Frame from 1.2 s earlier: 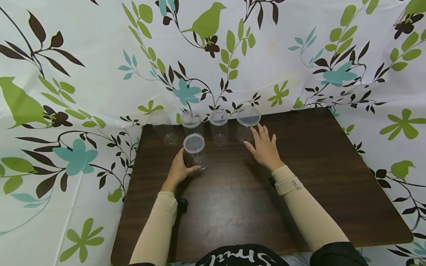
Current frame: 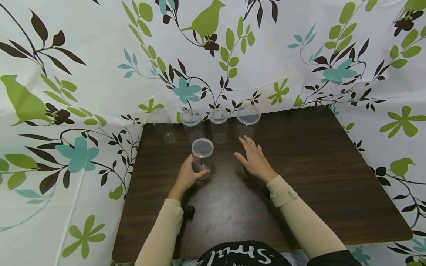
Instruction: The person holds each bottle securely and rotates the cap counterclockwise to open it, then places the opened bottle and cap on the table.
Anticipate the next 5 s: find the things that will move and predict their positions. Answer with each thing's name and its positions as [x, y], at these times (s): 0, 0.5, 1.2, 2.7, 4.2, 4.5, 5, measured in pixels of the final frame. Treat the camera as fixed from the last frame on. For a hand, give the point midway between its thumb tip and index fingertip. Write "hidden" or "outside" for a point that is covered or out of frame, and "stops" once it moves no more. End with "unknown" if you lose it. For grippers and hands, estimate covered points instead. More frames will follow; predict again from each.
slim clear plastic jar: [202, 160] [210, 167] [216, 176] [221, 179] [217, 182] [218, 184] [219, 190]
small translucent screw lid: [202, 148] [213, 154] [223, 163] [230, 164] [226, 164] [227, 165] [228, 168]
left hand: [201, 164] [207, 171] [213, 177] [219, 183] [216, 184] [219, 186] [223, 191]
right hand: [236, 146] [226, 156] [223, 164] [225, 165] stops

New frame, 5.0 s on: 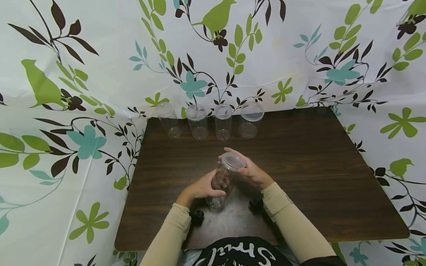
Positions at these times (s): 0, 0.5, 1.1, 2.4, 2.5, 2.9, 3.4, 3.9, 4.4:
slim clear plastic jar: [223, 183] [218, 176] [217, 175] [221, 185] [220, 184] [214, 179] [219, 181] [224, 185] [223, 184]
small translucent screw lid: [233, 161] [226, 155] [223, 155] [231, 164] [230, 163] [222, 157] [228, 161] [235, 165] [234, 164]
left hand: [226, 185] [219, 178] [217, 177] [223, 186] [222, 185] [215, 181] [220, 183] [225, 187] [224, 186]

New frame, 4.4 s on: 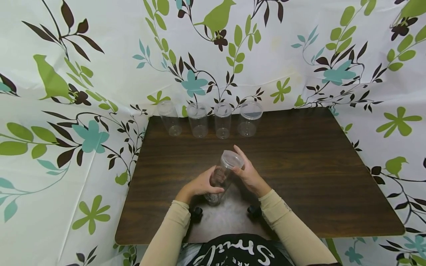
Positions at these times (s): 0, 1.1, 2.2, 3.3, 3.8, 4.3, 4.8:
slim clear plastic jar: [222, 180] [224, 184] [218, 191] [216, 185] [219, 187] stops
small translucent screw lid: [233, 160] [235, 162] [228, 167] [225, 163] [228, 166] [231, 167] [229, 164]
left hand: [223, 182] [226, 185] [220, 191] [218, 187] [222, 189] stops
right hand: [233, 156] [231, 164] [222, 167] [230, 165] [226, 166] [231, 163] [234, 163]

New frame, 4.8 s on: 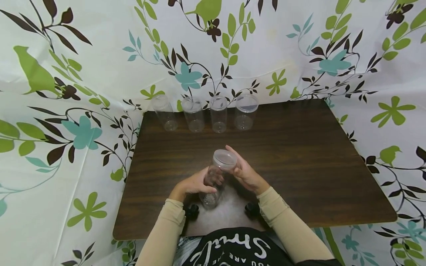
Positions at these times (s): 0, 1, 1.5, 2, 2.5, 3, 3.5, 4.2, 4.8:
slim clear plastic jar: [216, 181] [217, 177] [218, 178] [218, 186] [214, 180] [211, 177] [218, 177] [216, 178] [208, 172]
small translucent screw lid: [225, 158] [226, 155] [226, 155] [226, 161] [222, 155] [219, 154] [226, 155] [223, 155] [213, 150]
left hand: [218, 182] [218, 178] [219, 179] [221, 187] [216, 181] [213, 179] [220, 179] [218, 179] [209, 173]
right hand: [230, 157] [231, 155] [223, 156] [222, 161] [225, 156] [223, 157] [223, 157] [225, 151] [221, 154]

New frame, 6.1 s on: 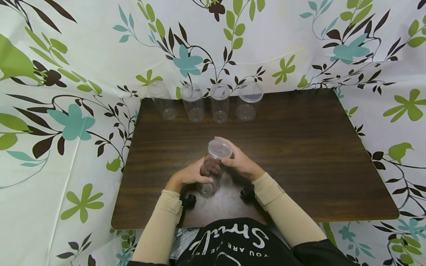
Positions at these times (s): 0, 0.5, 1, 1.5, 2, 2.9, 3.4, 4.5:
slim clear plastic jar: [212, 171] [208, 169] [206, 167] [212, 171] [213, 170] [197, 150] [192, 145] [190, 142]
small translucent screw lid: [220, 149] [214, 146] [211, 146] [219, 151] [222, 148] [242, 138] [245, 140] [247, 139]
left hand: [215, 172] [210, 169] [207, 169] [214, 171] [215, 171] [198, 151] [193, 145] [190, 144]
right hand: [217, 148] [222, 147] [219, 151] [215, 150] [218, 145] [243, 134] [246, 138] [248, 135]

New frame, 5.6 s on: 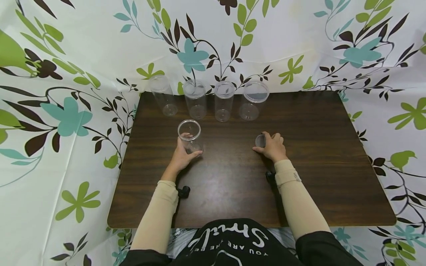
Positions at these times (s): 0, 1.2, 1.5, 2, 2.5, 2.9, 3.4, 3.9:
wide clear jar with lid: [253, 101] [253, 101] [252, 102] [252, 102] [260, 106] [265, 117] [252, 134] [242, 151]
left hand: [192, 143] [192, 145] [191, 145] [191, 145] [191, 146] [192, 145] [190, 141] [180, 152]
right hand: [259, 140] [262, 109] [258, 101] [257, 99] [263, 104] [267, 116] [256, 132] [245, 147]

